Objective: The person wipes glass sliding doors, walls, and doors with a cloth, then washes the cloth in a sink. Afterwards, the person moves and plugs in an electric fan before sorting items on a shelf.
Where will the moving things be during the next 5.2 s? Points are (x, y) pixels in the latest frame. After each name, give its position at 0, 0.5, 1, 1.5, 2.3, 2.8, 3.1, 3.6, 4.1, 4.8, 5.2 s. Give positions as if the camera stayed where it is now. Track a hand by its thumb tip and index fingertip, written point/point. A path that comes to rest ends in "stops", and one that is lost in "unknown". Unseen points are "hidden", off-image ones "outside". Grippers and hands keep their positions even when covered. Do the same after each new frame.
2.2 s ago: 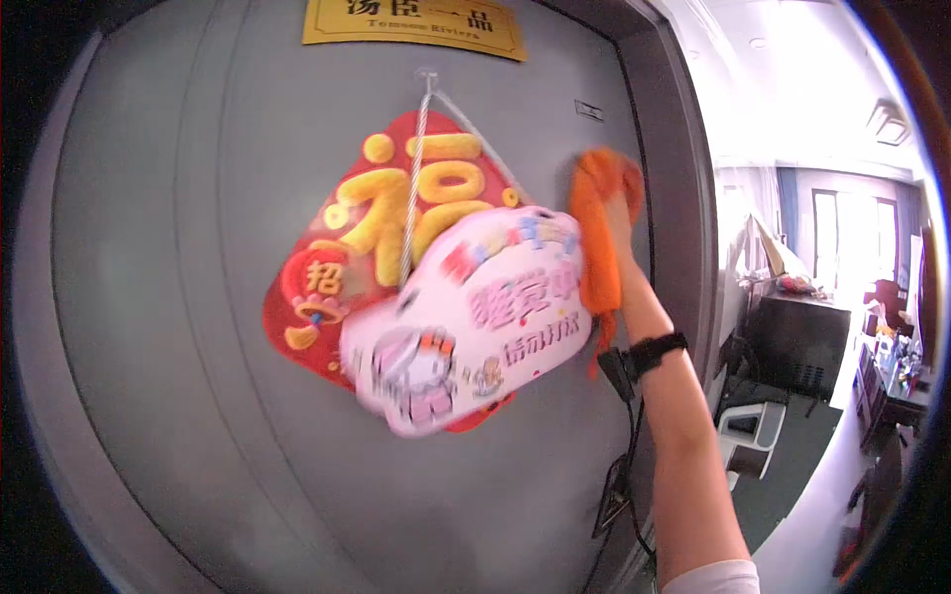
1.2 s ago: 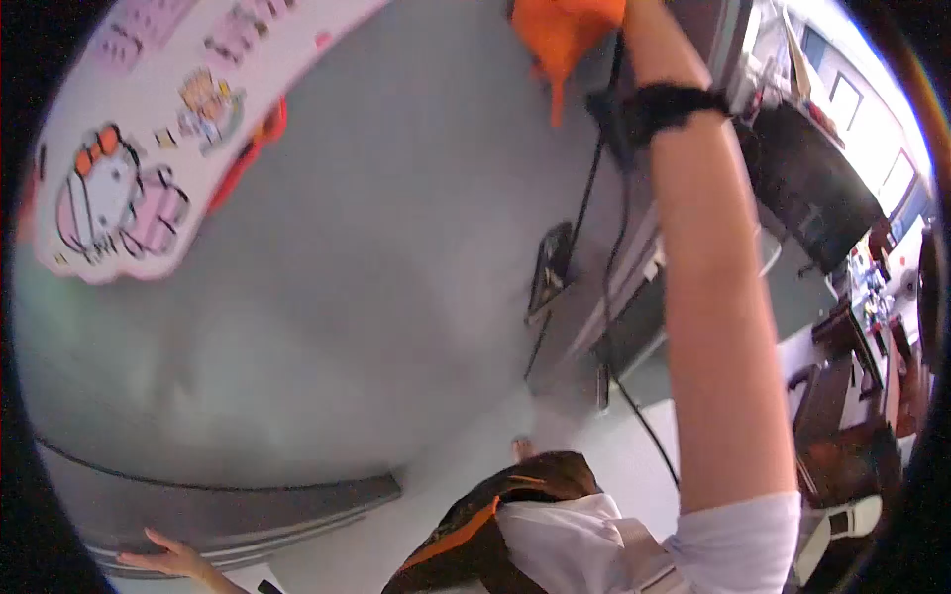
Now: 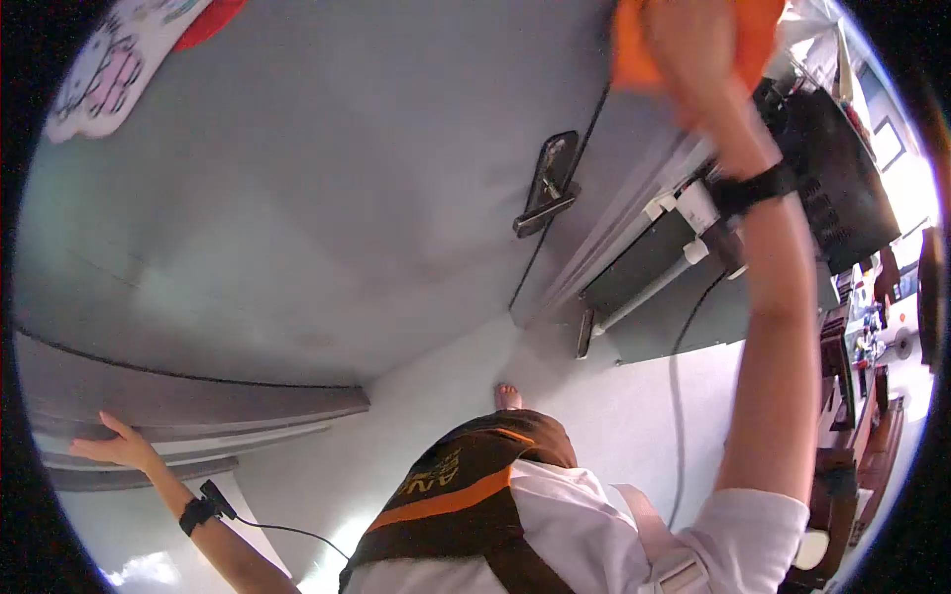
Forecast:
orange cleaning cloth: (654, 45) (603, 172) hidden hidden hidden hidden (133, 439) (173, 439) (262, 457) (372, 400) (372, 396)
left hand: (100, 402)/(73, 433) (97, 405)/(73, 439) (96, 426)/(78, 443) (100, 429)/(81, 449) (101, 415)/(76, 433) (122, 455)/(96, 464) (235, 547)/(211, 559) (344, 532)/(314, 534) (402, 518)/(371, 514) unknown
right hand: (648, 26)/outside (598, 164)/(607, 146) unknown

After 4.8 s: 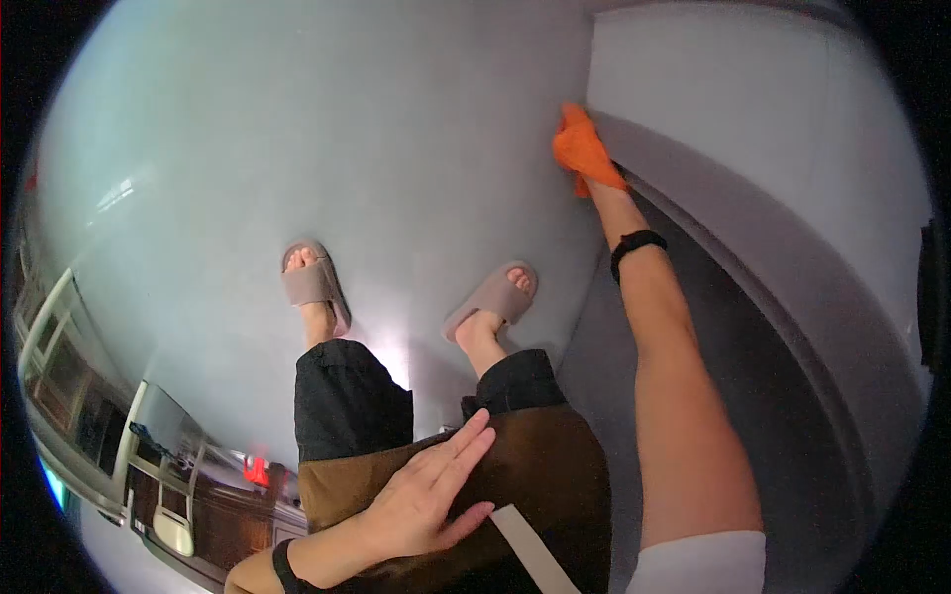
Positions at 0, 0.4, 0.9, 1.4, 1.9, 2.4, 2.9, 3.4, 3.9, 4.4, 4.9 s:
orange cleaning cloth: (582, 148) (613, 198) (608, 443) (625, 529) (773, 314) (689, 336) (644, 463) (604, 534) (556, 450) (529, 419) outside
right hand: (571, 143)/(576, 141) (625, 190)/(629, 184) (624, 363)/(623, 347) (661, 467)/(654, 440) (711, 343)/(727, 318) (682, 349)/(689, 324) (792, 573)/(815, 556) (612, 525)/(612, 510) (546, 452)/(547, 438) (517, 422)/(525, 413) outside

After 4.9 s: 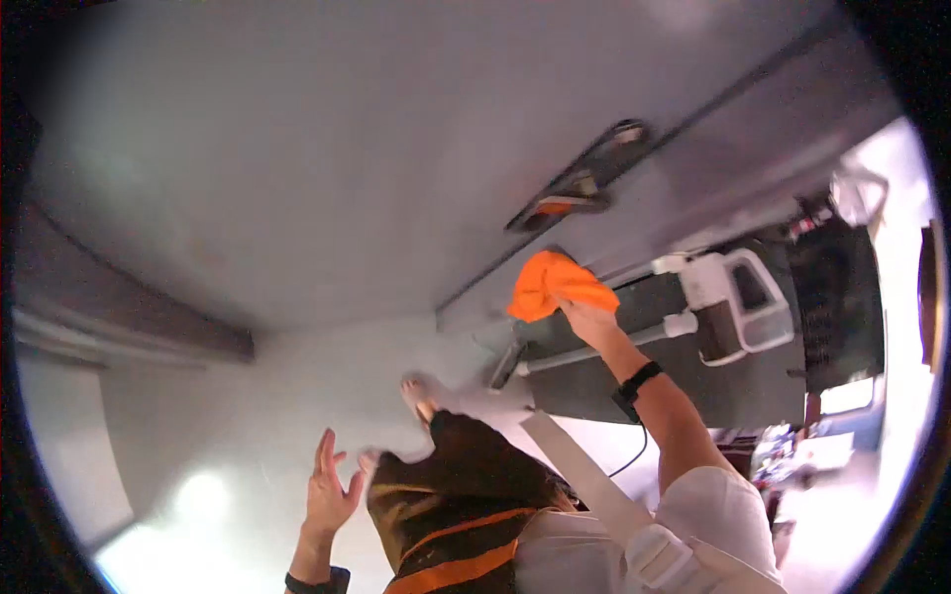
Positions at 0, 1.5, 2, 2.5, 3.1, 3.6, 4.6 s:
left hand: (359, 472)/(329, 431) (530, 391)/(523, 309) outside/(257, 582) unknown

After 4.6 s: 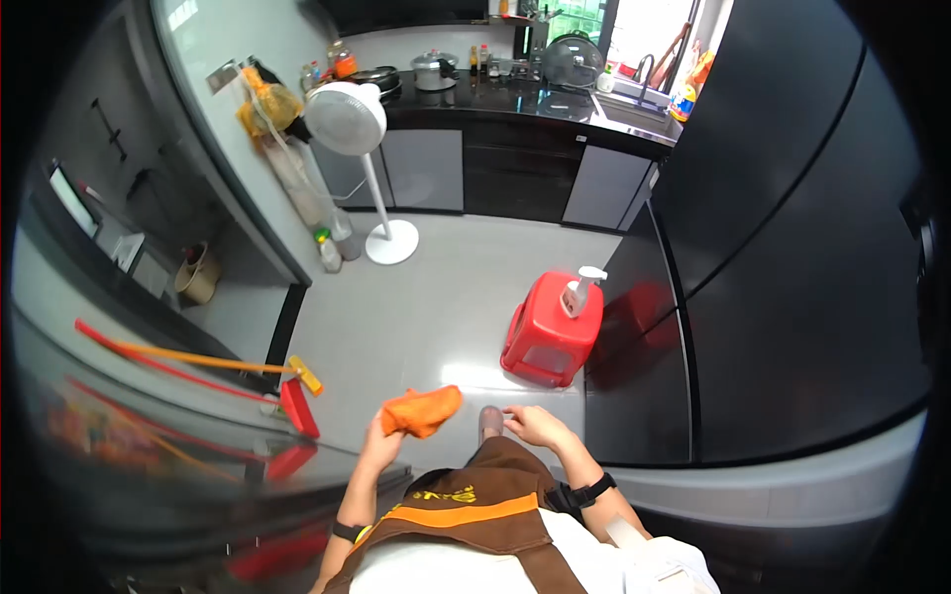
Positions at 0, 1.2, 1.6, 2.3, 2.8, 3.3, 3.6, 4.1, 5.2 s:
orange cleaning cloth: (421, 410) (509, 111) (558, 94) (626, 108) (620, 133) (632, 125) (635, 122) (634, 117) (624, 142)
left hand: (403, 422)/(405, 404) (513, 117)/(517, 122) (545, 93)/(549, 100) (625, 113)/(623, 116) (623, 145)/(623, 145) (632, 130)/(625, 130) (632, 125)/(629, 127) (607, 108)/(605, 98) (609, 107)/(607, 102)
right hand: (503, 420)/(502, 409) (511, 127)/(507, 131) (573, 109)/(570, 114) (655, 119)/(656, 122) (644, 155)/(646, 155) (643, 154)/(649, 156) (647, 124)/(647, 128) (624, 66)/(623, 67) (620, 144)/(618, 142)

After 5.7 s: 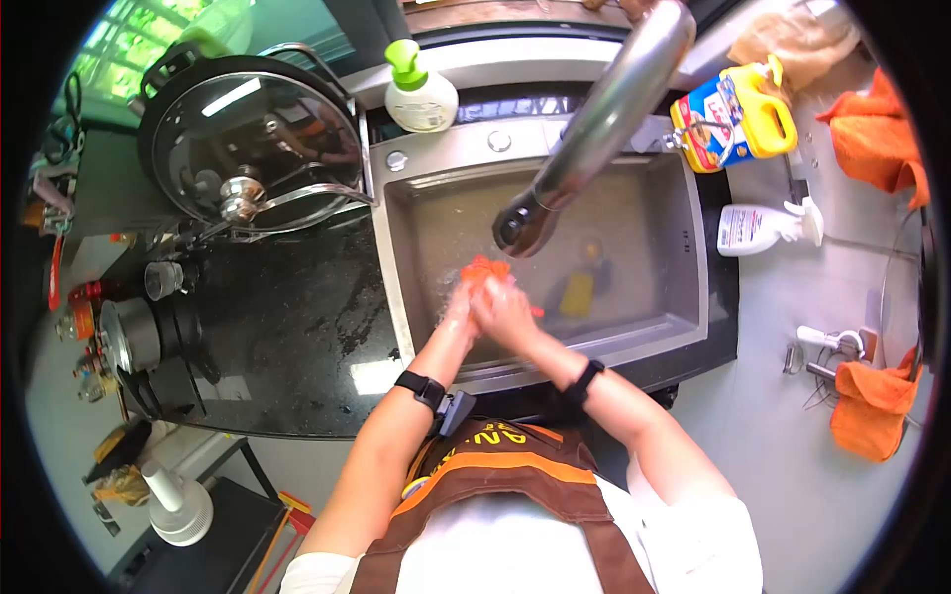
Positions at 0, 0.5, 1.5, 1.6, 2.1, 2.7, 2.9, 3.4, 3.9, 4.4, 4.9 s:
orange cleaning cloth: (486, 279) (492, 303) (504, 321) (504, 321) (504, 321) (504, 321) (504, 321) (504, 321) (504, 321) (489, 341) (512, 323)
yellow and gray scouring sponge: (578, 291) (567, 295) (527, 308) (516, 304) (521, 337) (796, 103) (788, 79) (781, 95) stops
left hand: (474, 265)/(496, 264) (478, 294)/(478, 287) (549, 328)/(535, 346) (540, 328)/(529, 347) (533, 344)/(524, 343) (815, 111)/(803, 105) (812, 106)/(800, 100) (792, 114)/(787, 100) (560, 256)/(555, 247) (486, 297)/(508, 305) (504, 306)/(528, 306)
right hand: (474, 294)/(486, 294) (571, 277)/(589, 269) (506, 285)/(511, 279) (502, 275)/(510, 282) (517, 290)/(542, 277) (803, 204)/(803, 194) (761, 231)/(769, 216) (807, 181)/(814, 168) (558, 273)/(550, 270) (496, 368)/(491, 358) (498, 286)/(478, 283)

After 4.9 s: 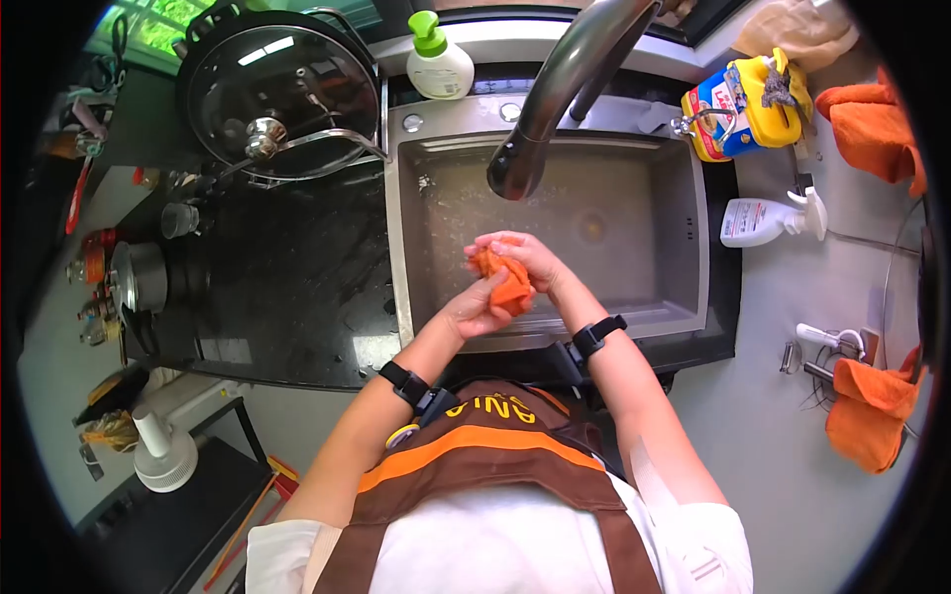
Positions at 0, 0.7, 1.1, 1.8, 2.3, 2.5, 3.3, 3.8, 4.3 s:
orange cleaning cloth: (505, 279) hidden hidden (331, 441) (265, 513) (251, 516) (242, 519) (191, 525) (193, 537)
white fan plug with cord: hidden hidden hidden hidden (100, 509) (100, 509) (89, 474) (95, 485) (188, 568)
left hand: (498, 259)/(522, 266) (513, 290)/(509, 292) (523, 299)/(524, 299) (348, 467)/(345, 441) (270, 519)/(267, 508) (254, 517)/(255, 514) (240, 523)/(244, 527) (190, 528)/(188, 527) (189, 552)/(191, 546)
right hand: (494, 239)/(476, 237) (510, 244)/(513, 250) (542, 240)/(542, 249) (332, 431)/(313, 407) (215, 498)/(212, 491) (176, 483)/(176, 478) (92, 471)/(95, 465) (95, 483)/(97, 483) (104, 477)/(106, 474)

